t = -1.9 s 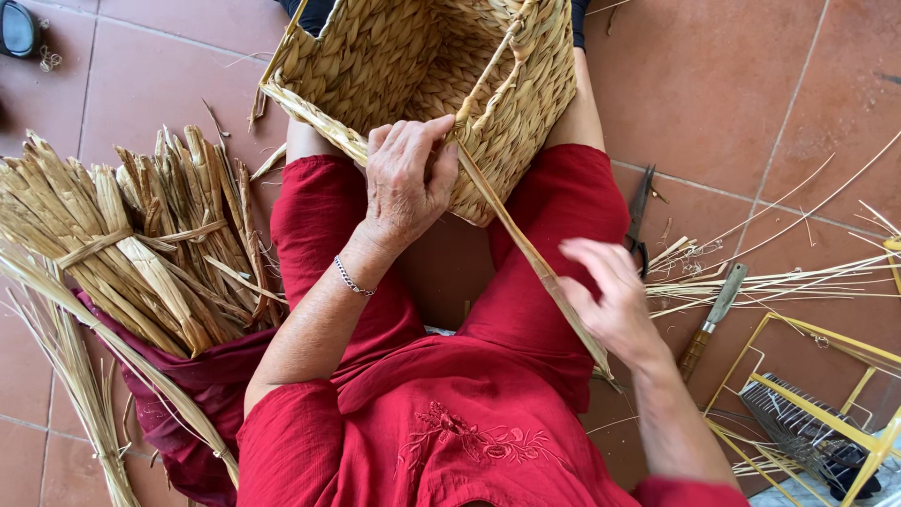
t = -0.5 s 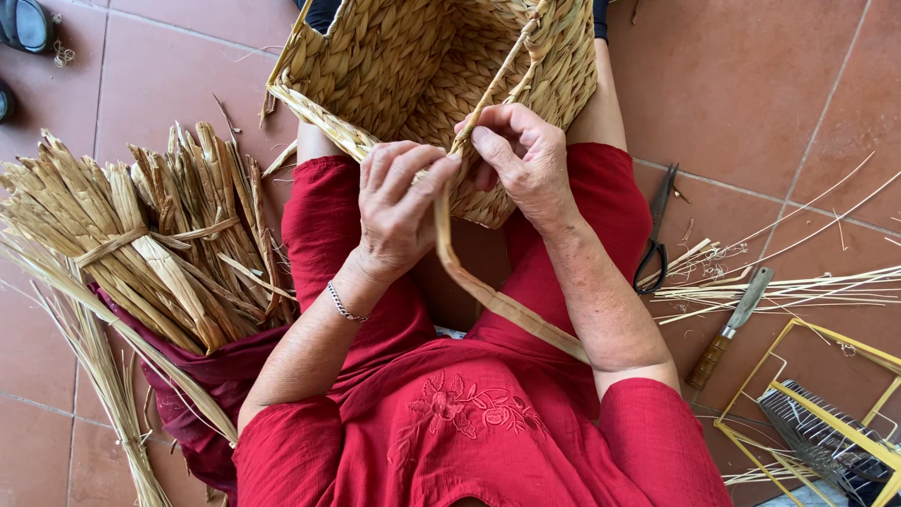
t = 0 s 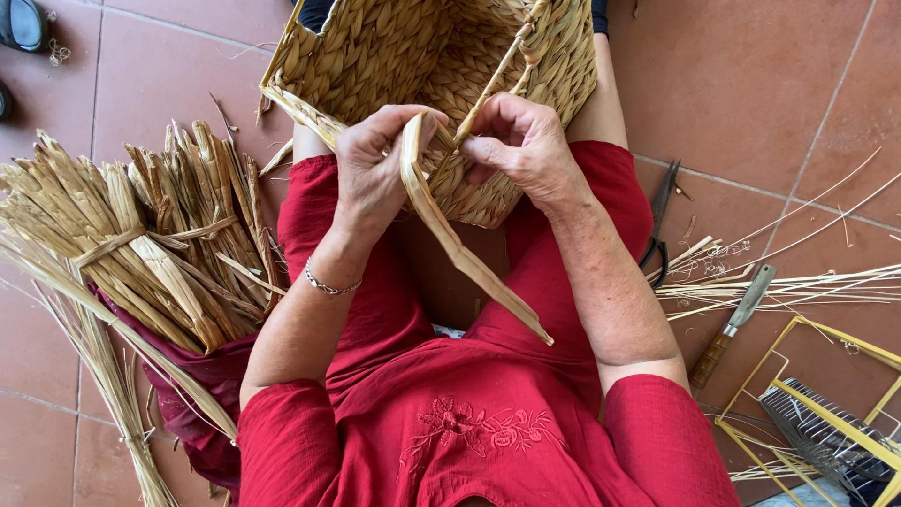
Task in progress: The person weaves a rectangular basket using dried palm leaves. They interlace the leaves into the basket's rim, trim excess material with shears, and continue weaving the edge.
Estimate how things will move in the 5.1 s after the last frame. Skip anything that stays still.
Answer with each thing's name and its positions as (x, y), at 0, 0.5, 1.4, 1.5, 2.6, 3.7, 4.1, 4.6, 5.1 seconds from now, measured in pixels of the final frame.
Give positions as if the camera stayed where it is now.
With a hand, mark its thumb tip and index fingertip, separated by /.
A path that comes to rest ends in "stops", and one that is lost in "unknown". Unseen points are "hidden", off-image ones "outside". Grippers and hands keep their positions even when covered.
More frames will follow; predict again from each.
long dried palm leaf strip: (439, 225) (407, 230) (410, 180) (410, 172) (226, 92) (321, 60) (300, 58) (283, 58) (329, 111)
left hand: (433, 122)/(440, 118) (421, 139)/(431, 136) (419, 133)/(426, 133) (421, 139)/(426, 136) (153, 65)/(48, 18) (417, 119)/(419, 104) (447, 148)/(437, 131) (440, 141)/(444, 130) (435, 183)/(406, 153)
right hand: (468, 144)/(466, 132) (465, 147)/(449, 136) (465, 147)/(455, 133) (466, 145)/(453, 131) (462, 165)/(460, 132) (460, 154)/(472, 109) (459, 158)/(486, 142) (455, 166)/(467, 152) (491, 176)/(497, 178)

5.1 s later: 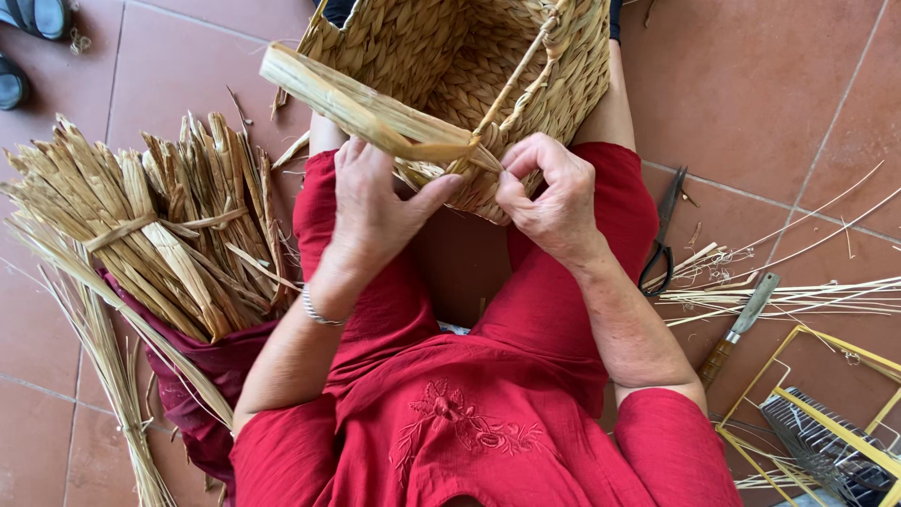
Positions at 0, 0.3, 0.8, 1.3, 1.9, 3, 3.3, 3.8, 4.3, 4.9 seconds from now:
long dried palm leaf strip: (352, 101) (469, 135) (537, 265) (518, 285) (456, 275) (251, 130) (247, 131) (290, 85) (342, 75) (323, 79)
left hand: (451, 176)/(425, 146) (455, 158)/(437, 153) (453, 152)/(450, 113) (460, 159)/(451, 147) (473, 181)/(449, 141) (169, 105)/(54, 101) (138, 116)/(93, 95) (393, 149)/(394, 137) (448, 159)/(431, 142) (451, 156)/(442, 145)
right hand: (507, 171)/(513, 173) (567, 244)/(575, 243) (607, 407)/(610, 408) (496, 213)/(493, 217) (459, 274)/(471, 249) (468, 175)/(495, 148) (467, 174)/(489, 155) (465, 170)/(479, 162) (461, 172)/(472, 163) (457, 172)/(464, 166)

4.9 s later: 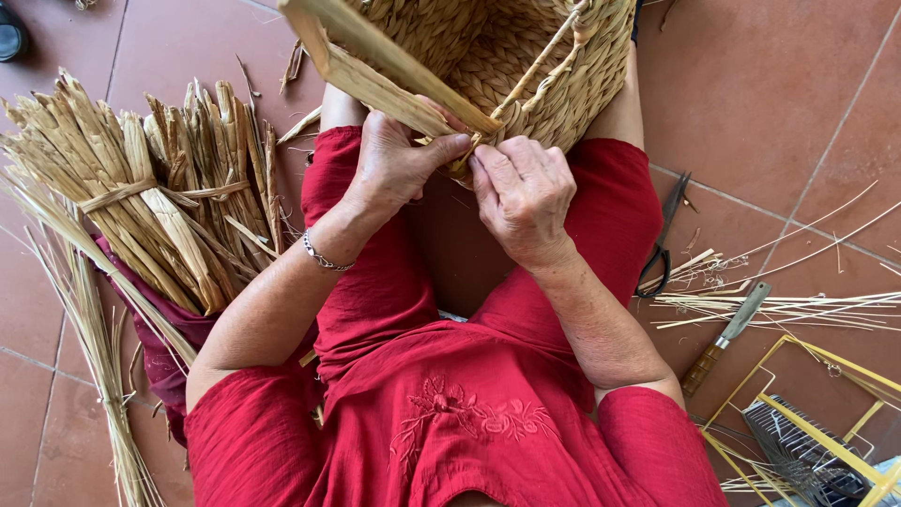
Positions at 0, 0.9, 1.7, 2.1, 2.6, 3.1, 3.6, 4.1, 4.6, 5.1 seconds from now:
long dried palm leaf strip: (345, 49) (347, 67) (515, 230) (529, 262) (533, 259) (529, 265) (498, 213) (511, 258) (504, 267) (433, 173)
left hand: (466, 140)/(457, 129) (460, 152)/(454, 124) (462, 155)/(461, 114) (466, 158)/(468, 118) (468, 157)/(462, 124) (463, 161)/(464, 138) (464, 158)/(459, 153) (466, 157)/(457, 159) (471, 184)/(478, 151) (447, 126)/(438, 117)
right hand: (472, 156)/(479, 150) (478, 155)/(484, 161) (587, 360)/(594, 358) (593, 390)/(599, 386) (596, 373)/(600, 369) (541, 264)/(543, 230) (493, 214)/(512, 224) (497, 245)/(514, 260) (528, 282)/(512, 284) (468, 144)/(474, 115)

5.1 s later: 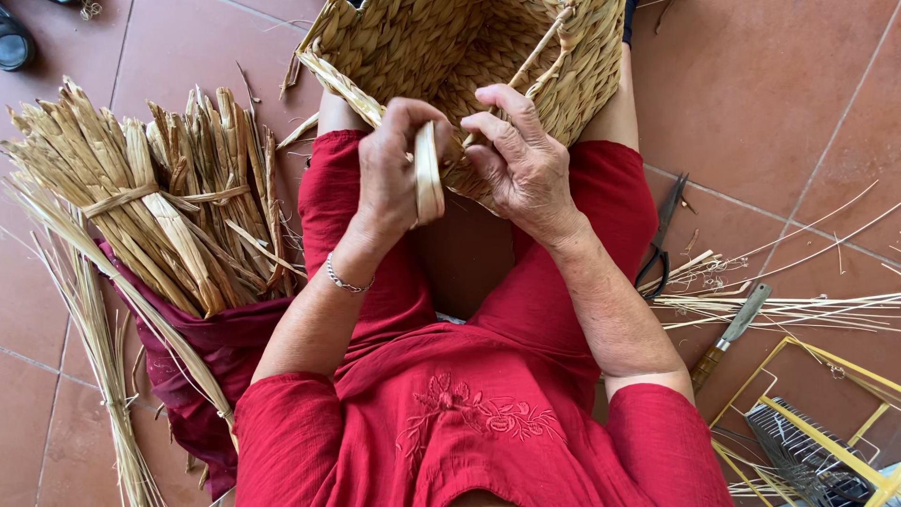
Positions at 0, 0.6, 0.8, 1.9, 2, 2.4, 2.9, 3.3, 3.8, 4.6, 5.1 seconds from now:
long dried palm leaf strip: (428, 176) (274, 74) (278, 87) (385, 56) (393, 57) (380, 64) (383, 67) (382, 80) (525, 254) (490, 289) (476, 286)
left hand: (441, 129)/(431, 121) (173, 25)/(145, 20) (187, 37)/(147, 16) (444, 129)/(444, 126) (447, 141)/(446, 132) (447, 143)/(451, 122) (457, 144)/(460, 122) (457, 164)/(410, 112) (452, 156)/(436, 120) (455, 158)/(450, 146) (459, 161)/(452, 151)
right hand: (462, 147)/(467, 118) (451, 191)/(470, 165) (451, 189)/(468, 163) (455, 184)/(467, 157) (456, 185)/(469, 157) (461, 163)/(477, 149) (470, 158)/(478, 153) (502, 184)/(499, 187) (591, 379)/(595, 376) (464, 202)/(480, 223) (458, 219)/(474, 239)

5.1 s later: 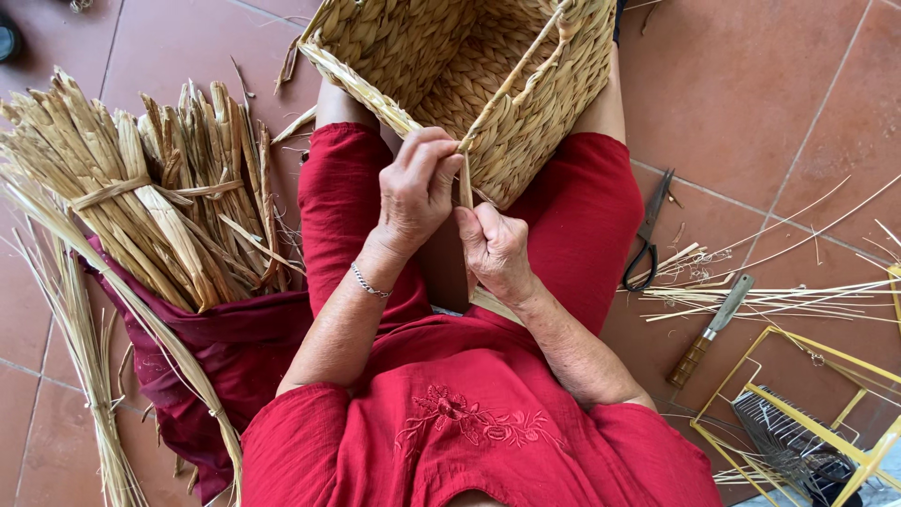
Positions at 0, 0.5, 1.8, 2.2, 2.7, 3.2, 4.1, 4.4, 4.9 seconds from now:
rectangular woven basket: (459, 63) (456, 68) (426, 127) (436, 111) (440, 105) (448, 101) stops
long dried palm leaf strip: (474, 275) (402, 241) (333, 175) (343, 32) outside outside outside outside outside
left hand: (458, 151)/(452, 141) (446, 141)/(448, 130) (462, 115)/(491, 127) (368, 16)/(397, 16) outside outside (549, 61)/(543, 32) (544, 59)/(550, 37) (547, 63)/(555, 53)
right hand: (457, 209)/(472, 229) (418, 263)/(437, 257) (551, 160)/(559, 121) (564, 127)/(571, 91) (566, 78)/(568, 51) (557, 70)/(565, 57) (555, 76)/(585, 72) (554, 78)/(568, 73) (561, 80)/(572, 78)

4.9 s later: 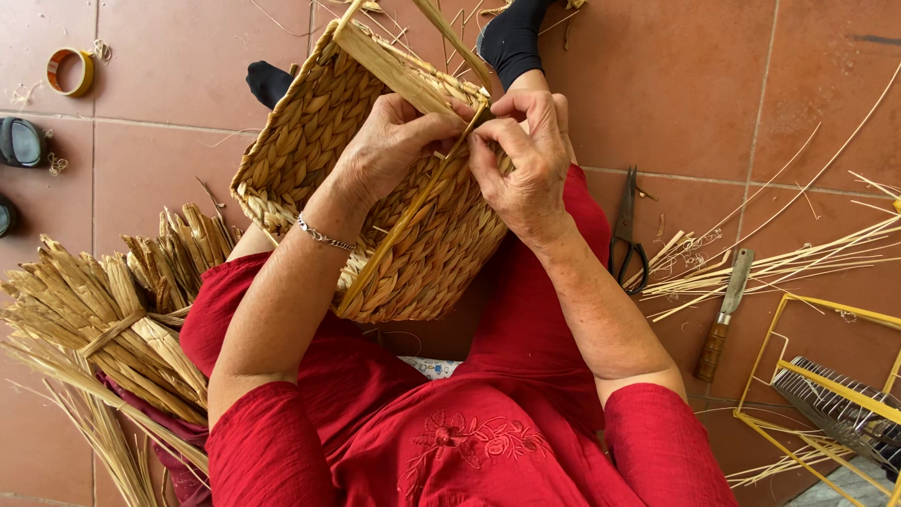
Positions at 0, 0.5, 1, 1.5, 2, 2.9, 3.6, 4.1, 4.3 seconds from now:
long dried palm leaf strip: (380, 54) (532, 168) (483, 212) (493, 157) (530, 232) hidden (375, 52) (388, 53) (386, 54)
left hand: (462, 123)/(469, 110) (465, 133)/(448, 131) (469, 129)/(452, 125) (461, 127)/(447, 126) (472, 129)/(476, 110) unknown
right hand: (480, 134)/(489, 131) (634, 241)/(640, 251) (572, 224)/(565, 200) (493, 160)/(500, 190) (553, 168)/(524, 206) (475, 129)/(480, 102) (478, 127)/(496, 120) (476, 130)/(485, 122) (476, 130)/(484, 122)

